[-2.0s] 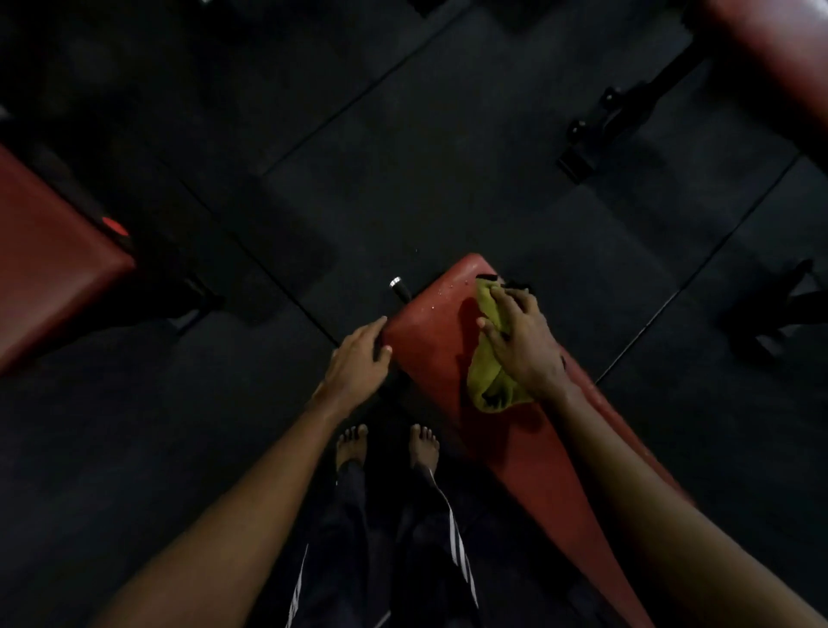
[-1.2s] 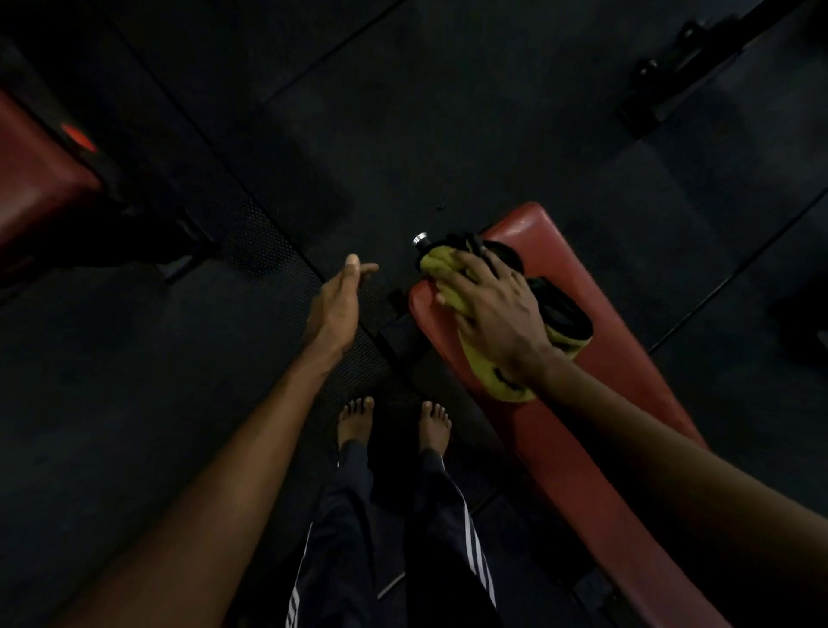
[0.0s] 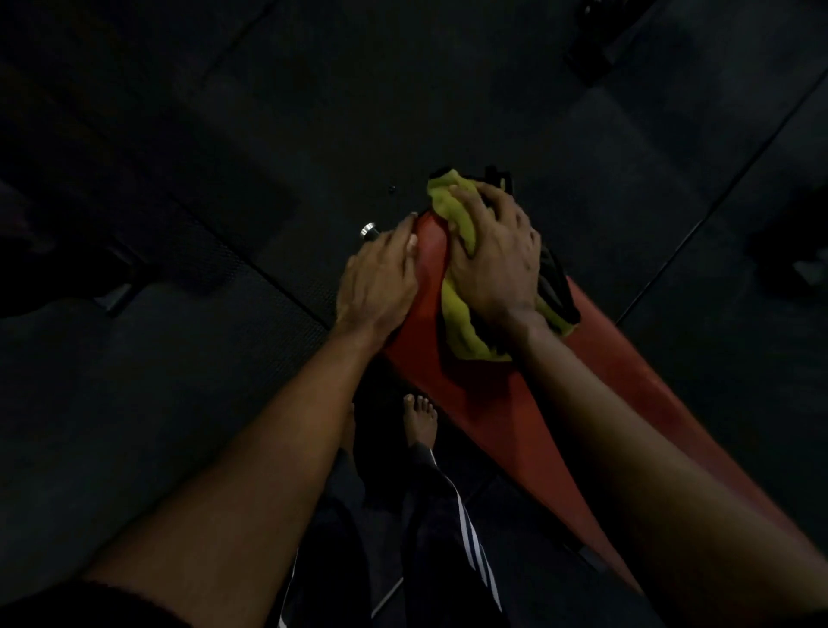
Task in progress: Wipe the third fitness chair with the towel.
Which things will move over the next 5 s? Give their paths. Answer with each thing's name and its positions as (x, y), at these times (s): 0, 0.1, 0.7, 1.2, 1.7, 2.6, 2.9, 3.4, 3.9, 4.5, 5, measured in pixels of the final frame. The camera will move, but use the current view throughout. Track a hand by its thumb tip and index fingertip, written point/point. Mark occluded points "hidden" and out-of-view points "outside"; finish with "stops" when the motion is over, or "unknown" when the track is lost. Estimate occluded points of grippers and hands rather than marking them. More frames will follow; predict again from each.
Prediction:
yellow and black towel: (489, 274) (497, 273) (526, 283) (559, 351) (466, 403) (537, 439) (578, 422) (598, 399) (614, 401) (621, 428) (568, 478)
left hand: (410, 240)/(408, 214) (422, 241)/(410, 213) (430, 248)/(410, 212) (429, 249)/(412, 216) (480, 253)/(501, 212) (515, 258)/(528, 223) (513, 262)/(529, 226) (513, 267)/(533, 228) (514, 266)/(531, 229) (520, 271)/(534, 235) (609, 362)/(628, 334)
right hand: (448, 234)/(456, 192) (469, 240)/(477, 195) (500, 231)/(508, 200) (549, 303)/(569, 273) (450, 396)/(495, 361) (538, 389)/(571, 366) (589, 362)/(620, 346) (623, 327)/(633, 322) (633, 338)/(646, 331) (637, 368)/(655, 358) (564, 452)/(597, 430)

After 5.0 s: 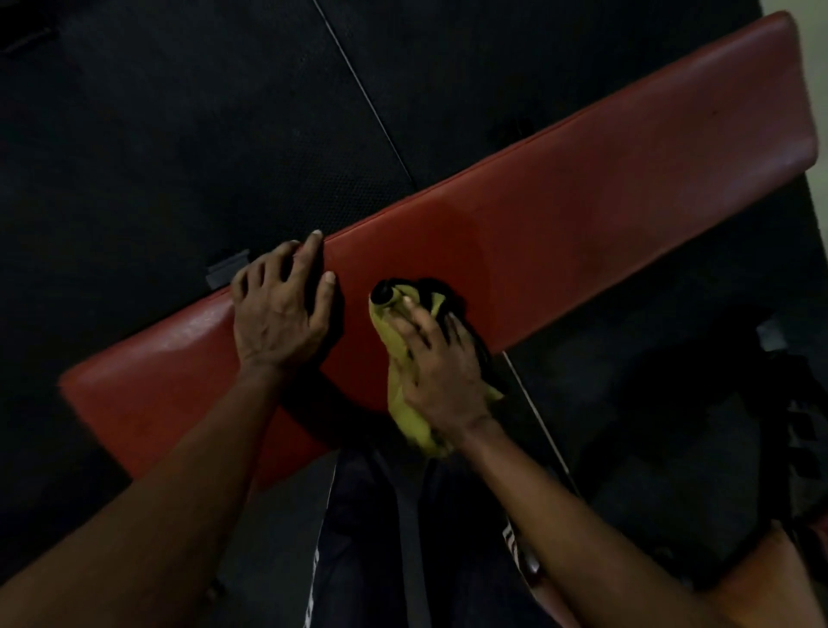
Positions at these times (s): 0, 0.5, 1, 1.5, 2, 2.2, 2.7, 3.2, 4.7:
yellow and black towel: (424, 365) (464, 356) (513, 308) (493, 259) (491, 234) (518, 215) (523, 242) (573, 306) (620, 168)
left hand: (327, 279)/(308, 238) (329, 273)/(316, 232) (386, 246)/(361, 207) (384, 247)/(357, 213) (380, 246)/(353, 214) (381, 248)/(354, 216) (384, 245)/(358, 213) (508, 179)/(482, 152) (497, 185)/(470, 160)
right hand: (402, 355)/(395, 313) (461, 324)/(487, 296) (489, 281)/(488, 239) (451, 225)/(437, 188) (417, 198)/(417, 182) (455, 172)/(454, 152) (484, 205)/(486, 165) (575, 276)/(595, 251) (574, 122)/(575, 100)

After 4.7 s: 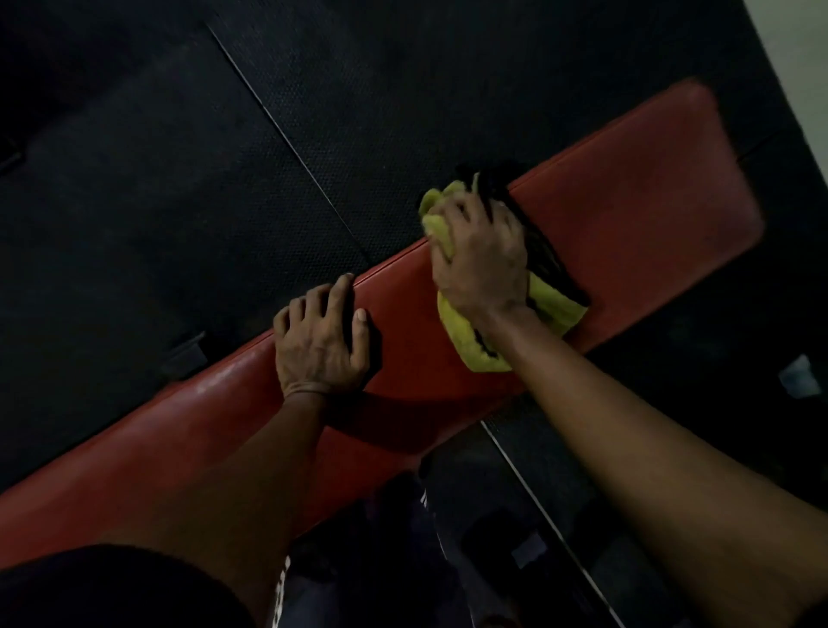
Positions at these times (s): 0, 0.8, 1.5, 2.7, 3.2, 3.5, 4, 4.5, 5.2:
yellow and black towel: (494, 282) (516, 355) (566, 339) (575, 212) (607, 244) (622, 300) (644, 233) (665, 174) (695, 166)
left hand: (359, 311)/(340, 280) (361, 310)/(344, 279) (441, 260)/(416, 229) (441, 270)/(439, 226) (521, 215)/(508, 172) (522, 213)/(509, 172) (537, 224)/(515, 171) (547, 209)/(541, 153) (596, 187)/(589, 129)
right hand: (433, 241)/(438, 214) (521, 304)/(545, 277) (595, 286)/(624, 273) (512, 178)/(509, 157) (580, 203)/(594, 169) (631, 249)/(654, 230) (607, 177)/(617, 144) (655, 100)/(664, 79) (677, 93)/(680, 74)

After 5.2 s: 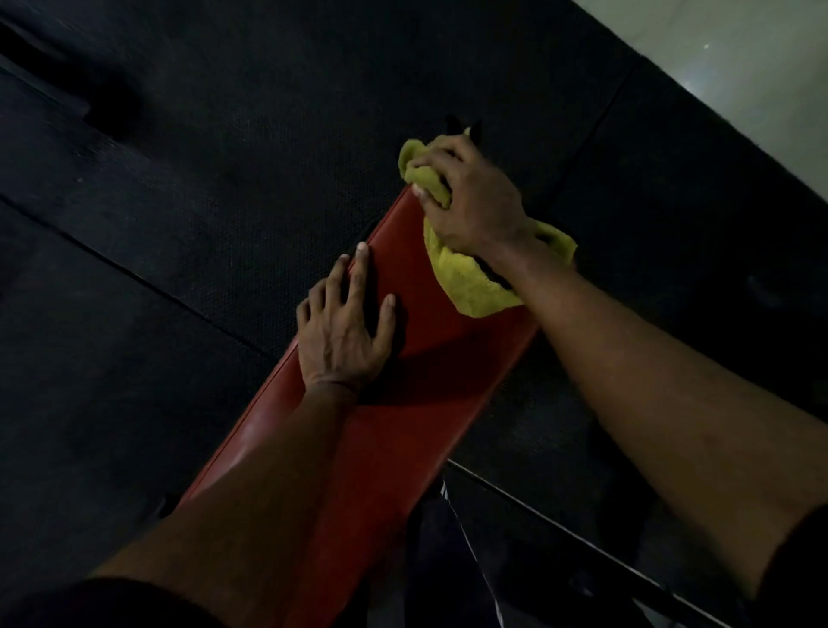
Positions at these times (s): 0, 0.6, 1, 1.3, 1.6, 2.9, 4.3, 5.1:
yellow and black towel: (475, 237) (503, 260) (527, 338) (510, 360) (474, 413) (382, 553) outside outside
left hand: (388, 299)/(356, 248) (387, 298)/(355, 249) (389, 298)/(357, 249) (390, 298)/(358, 250) (391, 296)/(358, 247) (342, 455)/(303, 360) (187, 624)/(136, 545) outside
right hand: (417, 187)/(419, 160) (462, 184)/(472, 170) (540, 283)/(563, 265) (550, 295)/(577, 282) (510, 358)/(536, 338) (419, 497)/(436, 469) (346, 605)/(371, 565) outside

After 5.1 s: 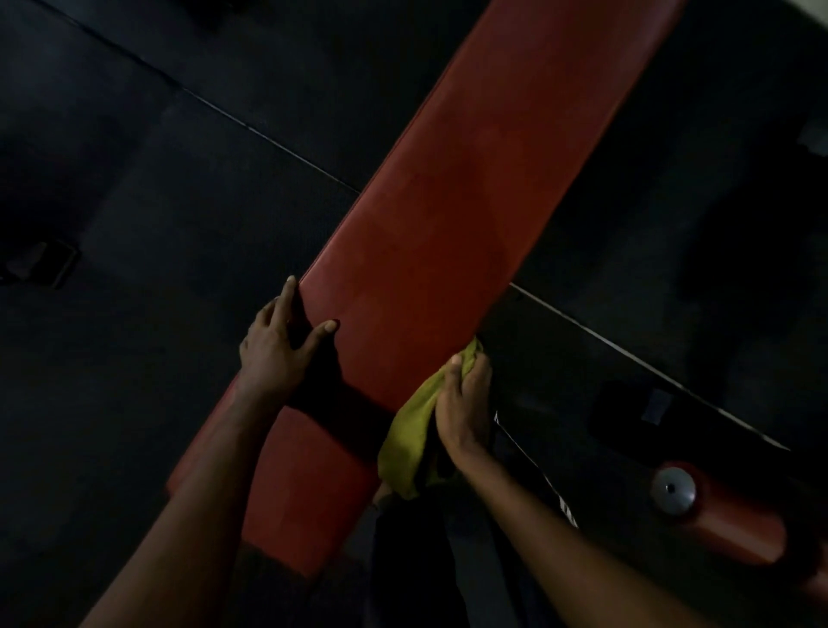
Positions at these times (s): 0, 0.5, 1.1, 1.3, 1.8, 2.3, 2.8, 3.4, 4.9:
yellow and black towel: (420, 425) (398, 462) (336, 566) (314, 589) outside (277, 497) (263, 446) (334, 326) (398, 242)
left hand: (331, 322)/(288, 277) (287, 398)/(240, 350) (245, 452)/(197, 415) (227, 482)/(164, 454) (139, 559)/(163, 540) (137, 599)/(186, 562) (111, 524)/(161, 482) (247, 383)/(241, 381) (334, 335)/(278, 319)
right hand: (460, 348)/(461, 348) (429, 394)/(445, 384) (374, 492)/(389, 470) (352, 523)/(366, 506) outside/(261, 593) (223, 534)/(202, 526) (178, 435)/(195, 398) (264, 295)/(281, 269) (339, 223)/(340, 213)

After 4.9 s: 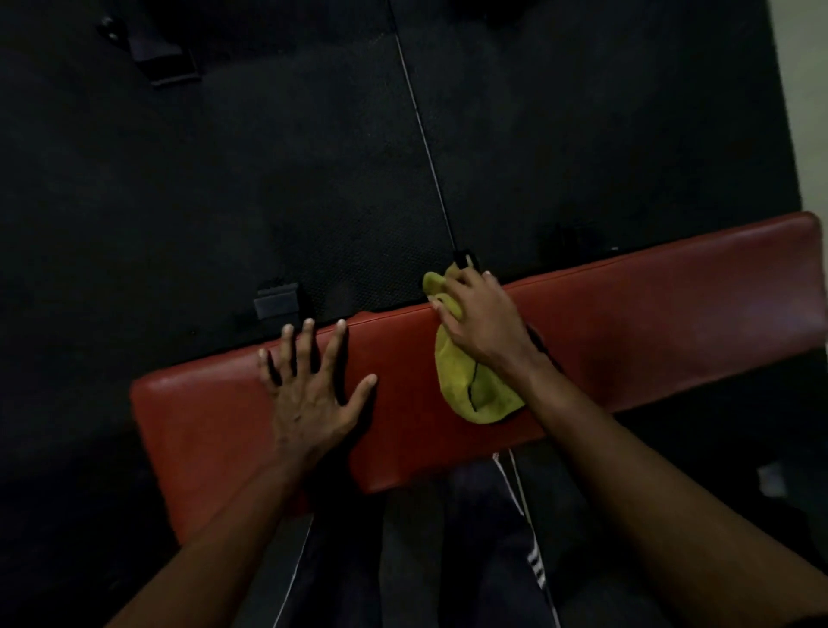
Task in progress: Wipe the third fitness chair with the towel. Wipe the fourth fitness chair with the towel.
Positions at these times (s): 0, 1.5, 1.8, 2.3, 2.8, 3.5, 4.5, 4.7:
yellow and black towel: (474, 352) (687, 288) (737, 271) (773, 259) (774, 259) (788, 318) outside outside
left hand: (369, 379)/(335, 326) (628, 296)/(614, 253) (621, 296)/(609, 251) (617, 295)/(605, 251) (639, 293)/(610, 252) (748, 255)/(719, 213) outside outside
right hand: (445, 301)/(448, 288) (683, 238)/(680, 234) (743, 225)/(734, 217) (773, 211)/(767, 202) (792, 214)/(799, 201) (824, 272)/(824, 266) outside outside

